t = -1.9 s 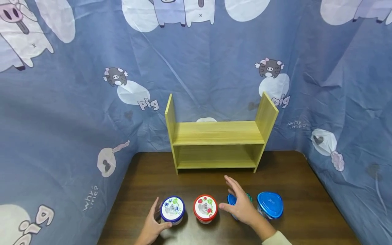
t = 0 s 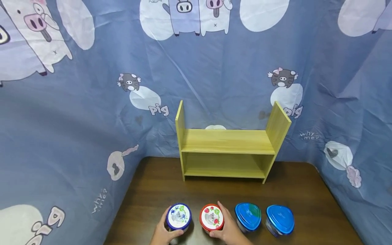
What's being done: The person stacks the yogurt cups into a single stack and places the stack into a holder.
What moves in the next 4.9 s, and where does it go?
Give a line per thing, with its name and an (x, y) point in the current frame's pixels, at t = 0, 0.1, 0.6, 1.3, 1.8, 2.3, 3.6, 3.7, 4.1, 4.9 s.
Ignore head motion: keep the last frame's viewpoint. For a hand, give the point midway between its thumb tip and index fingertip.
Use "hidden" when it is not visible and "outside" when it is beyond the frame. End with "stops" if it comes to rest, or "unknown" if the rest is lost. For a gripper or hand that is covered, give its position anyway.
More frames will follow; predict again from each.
round yogurt cup with red-rimmed lid: (212, 218) (212, 219) (211, 219) (212, 218) (208, 211) (205, 207) (186, 206) (185, 206) (180, 208) (177, 209)
right hand: (210, 212) (210, 213) (210, 213) (209, 213) (205, 205) (202, 201) (185, 200) (184, 200) (180, 202) (176, 203)

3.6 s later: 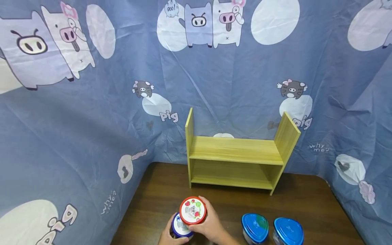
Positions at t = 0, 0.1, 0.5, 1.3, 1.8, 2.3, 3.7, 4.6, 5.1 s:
round yogurt cup with red-rimmed lid: (193, 212) (192, 212) (187, 215) (184, 215) stops
right hand: (192, 206) (191, 206) (186, 208) (183, 208) (184, 207) (195, 208) (246, 208) (247, 215) (251, 219)

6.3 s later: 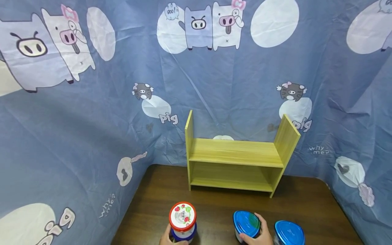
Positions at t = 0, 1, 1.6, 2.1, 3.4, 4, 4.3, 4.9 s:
triangular yogurt cup with green-marked blue lid: (246, 226) (228, 210) (214, 203) (207, 196) (182, 202) stops
right hand: (244, 217) (225, 202) (212, 195) (205, 189) (182, 193) (182, 194) (182, 194) (193, 194)

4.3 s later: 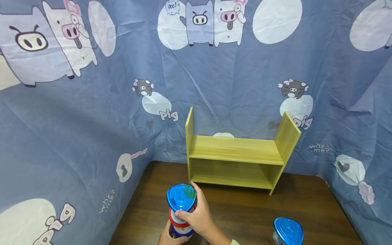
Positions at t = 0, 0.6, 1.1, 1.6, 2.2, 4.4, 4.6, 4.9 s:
right hand: (183, 191) (193, 191) (215, 194) (237, 197) (264, 201) (285, 224) stops

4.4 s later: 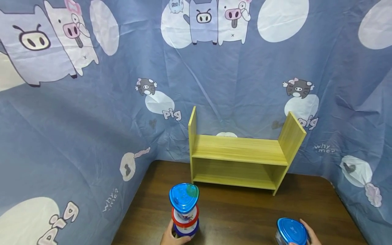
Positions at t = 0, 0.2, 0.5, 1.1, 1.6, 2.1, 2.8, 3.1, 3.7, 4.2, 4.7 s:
triangular yogurt cup with plain blue lid: (291, 233) (291, 232) (290, 232) (289, 224) (279, 211) (258, 201) (243, 193) (237, 190) (224, 182) (213, 175) (199, 172)
right hand: (289, 225) (290, 224) (289, 225) (286, 214) (275, 203) (256, 194) (241, 185) (235, 181) (224, 174) (213, 167) (200, 162)

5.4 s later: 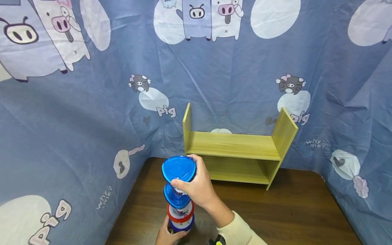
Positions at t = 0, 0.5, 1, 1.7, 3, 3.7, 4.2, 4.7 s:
right hand: (179, 164) (177, 167) (177, 166) (177, 165) (232, 152) (262, 155) (276, 156) (273, 153)

